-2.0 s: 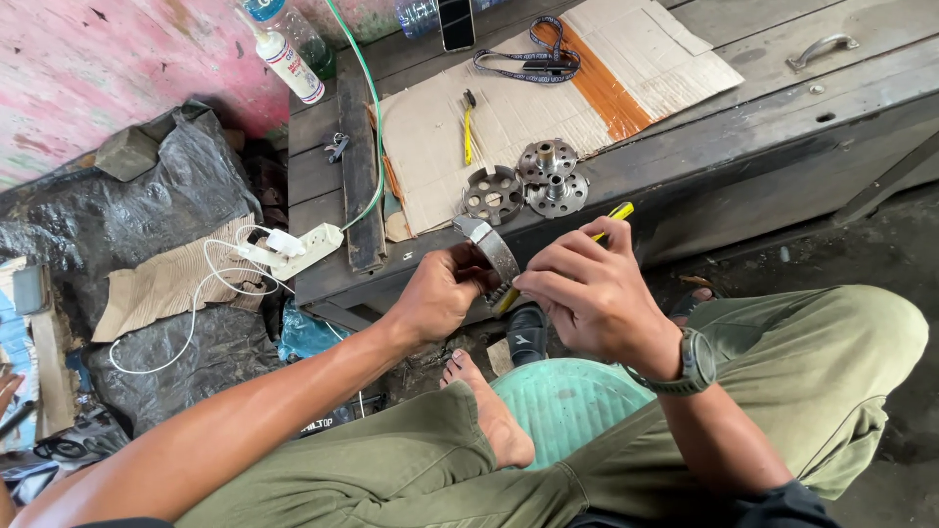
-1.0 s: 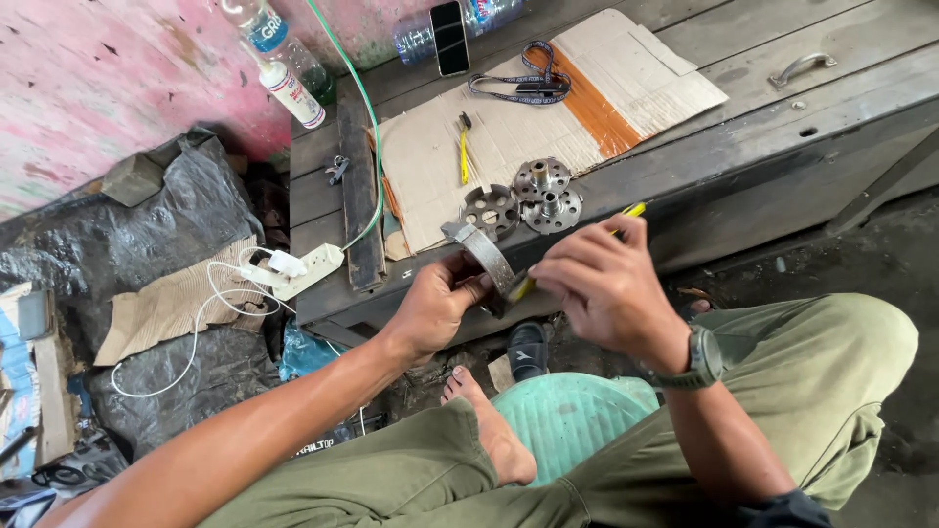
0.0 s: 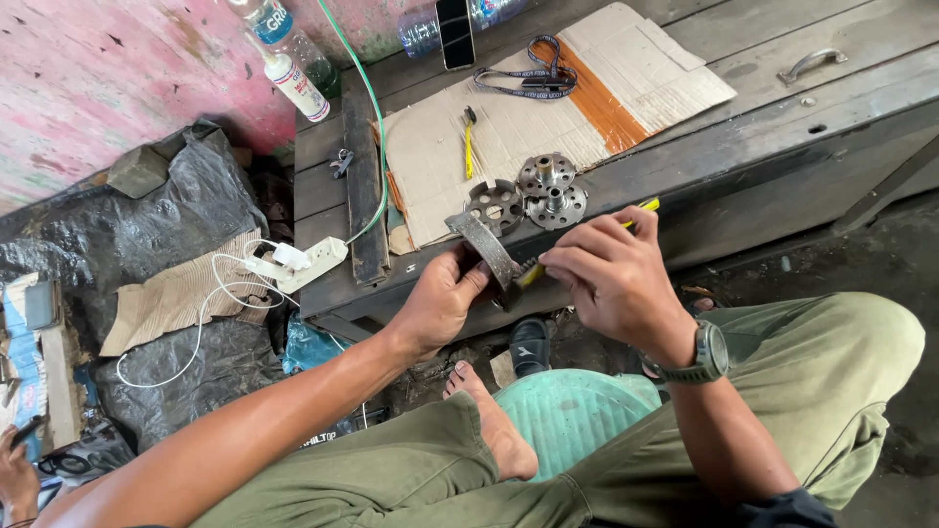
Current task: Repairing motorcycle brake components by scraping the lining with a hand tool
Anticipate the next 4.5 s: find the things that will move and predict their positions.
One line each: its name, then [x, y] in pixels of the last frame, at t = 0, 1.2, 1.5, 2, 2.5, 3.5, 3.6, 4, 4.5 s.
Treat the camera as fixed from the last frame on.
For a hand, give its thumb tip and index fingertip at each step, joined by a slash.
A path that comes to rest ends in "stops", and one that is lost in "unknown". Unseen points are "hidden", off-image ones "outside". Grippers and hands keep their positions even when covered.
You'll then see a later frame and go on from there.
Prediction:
yellow-handled wire brush: [585, 242] [584, 248] [589, 245] [571, 263] [597, 247] [589, 262] [583, 265] [606, 247] [577, 274]
left hand: [494, 265]/[505, 244] [504, 262]/[506, 247] [498, 255]/[502, 247] [494, 237]/[499, 240] [499, 224]/[498, 235] [478, 228]/[489, 235] stops
right hand: [544, 259]/[545, 263] [543, 266]/[543, 267] [549, 262]/[550, 265] [529, 282]/[526, 286] [558, 261]/[553, 265] [545, 281]/[542, 286] [542, 286]/[536, 291] [559, 260]/[561, 267] [534, 293]/[529, 298]

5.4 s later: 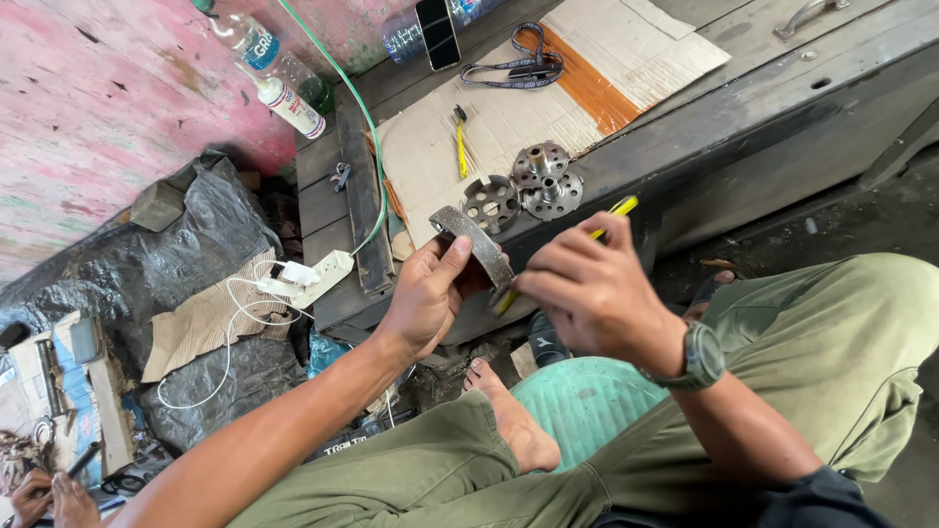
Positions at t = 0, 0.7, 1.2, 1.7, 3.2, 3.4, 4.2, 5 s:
curved metal brake shoe: [481, 246] [484, 247] [485, 249] [488, 245] [487, 257] [491, 260] [492, 263] [498, 266]
yellow-handled wire brush: [565, 255] [562, 256] [587, 231] [567, 251] [591, 233] [576, 250] [587, 234] [561, 265]
left hand: [465, 230]/[476, 240] [481, 238]/[487, 243] [487, 246]/[491, 241] [498, 260]/[499, 253] [498, 283]/[501, 272] [501, 284]/[501, 274] [500, 292]/[504, 288] [497, 295]/[506, 297]
right hand: [522, 280]/[520, 285] [523, 277]/[514, 285] [543, 251]/[540, 255] [524, 277]/[523, 284] [543, 253]/[544, 260] [531, 271]/[531, 280] [545, 252]/[544, 261] [521, 288]/[517, 299]

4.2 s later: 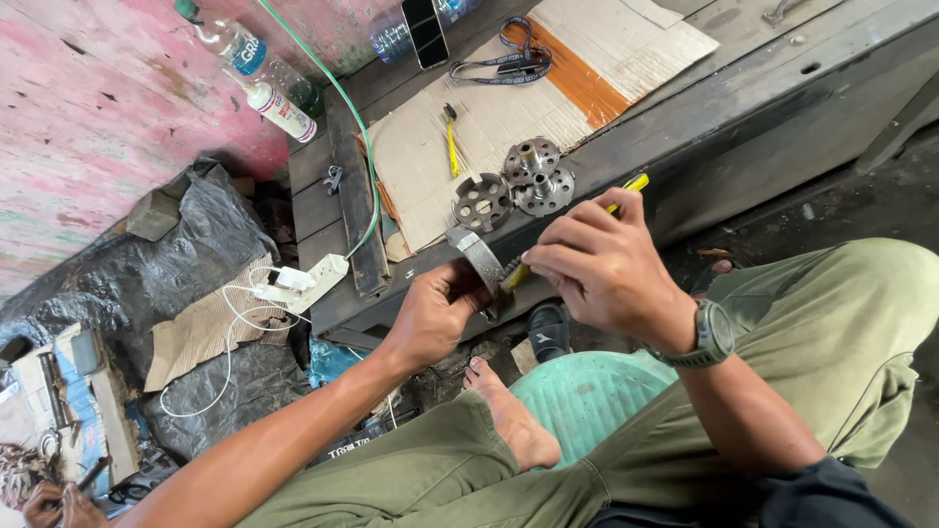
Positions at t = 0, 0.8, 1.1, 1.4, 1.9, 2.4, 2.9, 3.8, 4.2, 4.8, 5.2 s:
curved metal brake shoe: [483, 264] [489, 267] [490, 268] [492, 272] [503, 282] [498, 273] [501, 281] [492, 271] [490, 266] [481, 263] [471, 260]
yellow-handled wire brush: [574, 232] [549, 264] [552, 261] [560, 252] [577, 229] [556, 256] [577, 234] [611, 221] [591, 230] [573, 247] [559, 264]
left hand: [492, 293]/[495, 289] [489, 296]/[498, 298] [486, 299]/[497, 301] [486, 302]/[497, 309] [482, 315]/[495, 319] [477, 312]/[491, 318] [480, 310]/[491, 315] [492, 289]/[497, 278] [494, 282]/[494, 271] [484, 272]/[477, 265] [475, 265]/[466, 263]
right hand: [532, 252]/[532, 261] [510, 289]/[506, 300] [514, 285]/[510, 297] [518, 276]/[517, 287] [532, 253]/[537, 261] [514, 281]/[515, 293] [538, 252]/[534, 259] [568, 222]/[564, 217] [557, 230]/[548, 226] [542, 262]/[532, 249] [522, 282]/[525, 275]

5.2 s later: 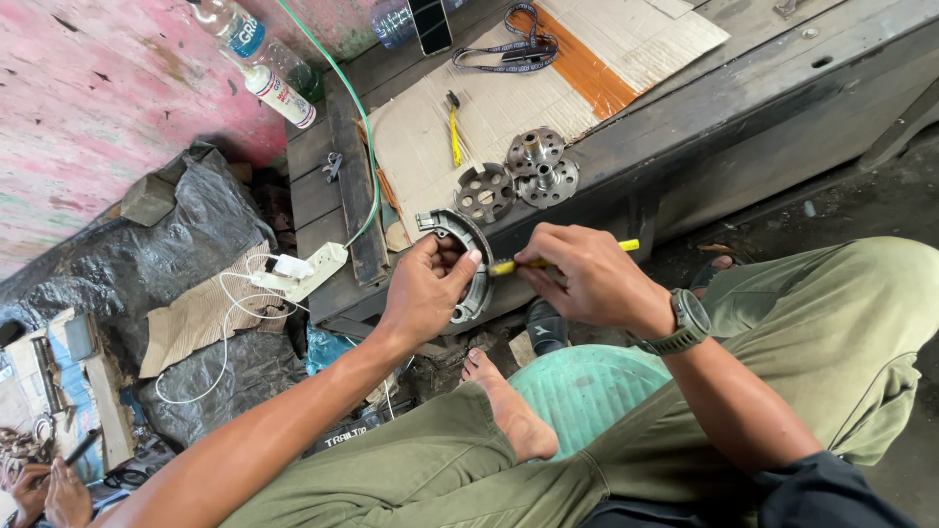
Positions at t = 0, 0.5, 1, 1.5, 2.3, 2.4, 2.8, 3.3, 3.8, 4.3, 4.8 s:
curved metal brake shoe: [474, 252] [472, 253] [473, 253] [471, 254] [475, 258] [478, 261] [472, 276] [483, 278] stops
yellow-handled wire brush: [563, 257] [552, 272] [537, 278] [564, 250] [559, 270] [539, 289] [564, 265] [555, 260] [562, 249] [565, 256] [563, 240]
left hand: [478, 257]/[469, 255] [468, 247]/[468, 251] [462, 236]/[472, 248] [459, 239]/[469, 252] [461, 236]/[478, 255] [463, 241]/[481, 258] [462, 244]/[481, 262] [476, 257]/[491, 269] [483, 270]/[505, 279] [480, 265]/[505, 270] [497, 291]/[504, 273]
right hand: [526, 275]/[529, 268] [518, 292]/[521, 286] [504, 295]/[510, 294] [528, 252]/[534, 255] [521, 280]/[523, 282] [506, 300]/[515, 312] [527, 264]/[533, 272] [535, 260]/[548, 263] [547, 250]/[555, 252] [552, 261]/[560, 260] [553, 243]/[549, 235]

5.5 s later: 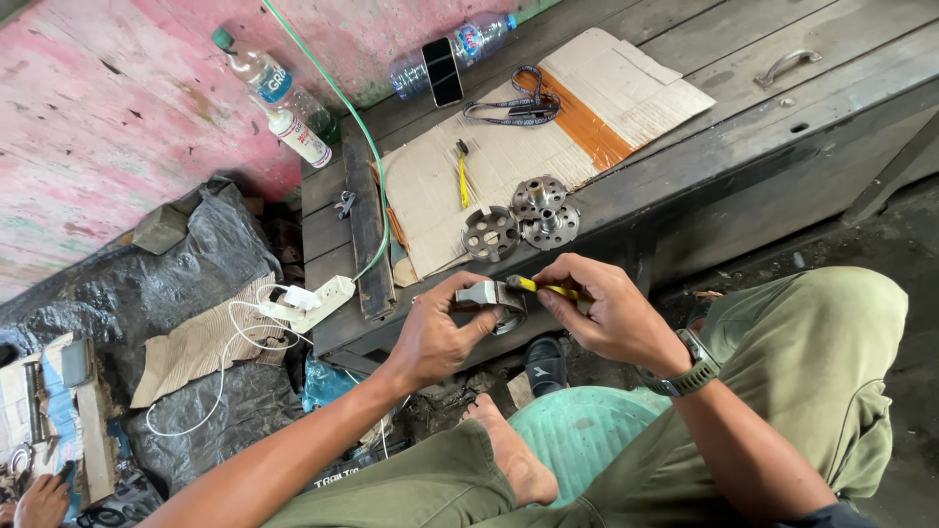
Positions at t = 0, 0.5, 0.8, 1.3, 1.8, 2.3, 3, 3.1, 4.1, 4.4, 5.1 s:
curved metal brake shoe: [496, 298] [498, 280] [495, 278] [492, 291] [492, 295] [475, 274] [480, 297] [482, 303] [494, 306] [492, 310] [496, 326]
yellow-handled wire brush: [555, 290] [548, 298] [556, 299] [555, 284] [530, 304] [531, 326] [539, 338] [541, 336] [579, 266] [574, 269] [563, 281]
left hand: [500, 314]/[496, 291] [489, 308]/[492, 283] [479, 304]/[490, 282] [483, 305]/[486, 285] [491, 319]/[491, 293] [480, 301]/[477, 279] [482, 322]/[485, 299] [489, 334]/[488, 308] [485, 325]/[489, 303] [485, 324]/[489, 306] [489, 344]/[501, 324]
right hand: [545, 296]/[539, 287] [535, 303]/[537, 302] [531, 306]/[532, 303] [534, 286]/[536, 278] [524, 303]/[527, 292] [520, 313]/[519, 309] [523, 320]/[522, 317] [526, 317]/[524, 315] [563, 258]/[560, 246] [555, 283]/[549, 275] [527, 314]/[544, 305]

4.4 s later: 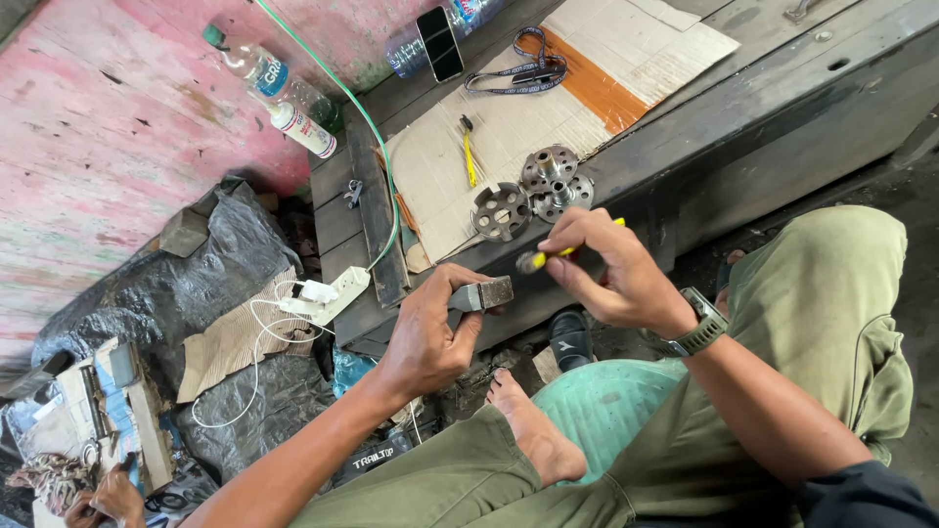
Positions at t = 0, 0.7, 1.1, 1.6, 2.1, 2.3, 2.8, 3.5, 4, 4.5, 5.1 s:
curved metal brake shoe: [487, 295] [494, 311] stops
yellow-handled wire brush: [569, 245] [558, 259] [540, 291] [555, 265] [551, 271] [542, 289] [561, 253] [568, 245] [577, 238] [548, 286] [568, 260]
left hand: [482, 310]/[484, 291] [488, 330]/[498, 309] [488, 333]/[498, 309] [486, 336]/[496, 315] [486, 337]/[496, 316] [486, 336]/[498, 313] [490, 334]/[500, 316] [492, 326]/[499, 314] [494, 329]/[503, 315] [488, 330]/[499, 310] [485, 327]/[492, 311]
right hand: [550, 262]/[544, 253] [522, 297]/[541, 286] [506, 338]/[530, 323] [521, 310]/[544, 295] [516, 322]/[538, 304] [503, 339]/[529, 323] [517, 293]/[544, 283] [520, 284]/[543, 270] [532, 269]/[553, 260] [502, 330]/[523, 317] [521, 293]/[540, 283]

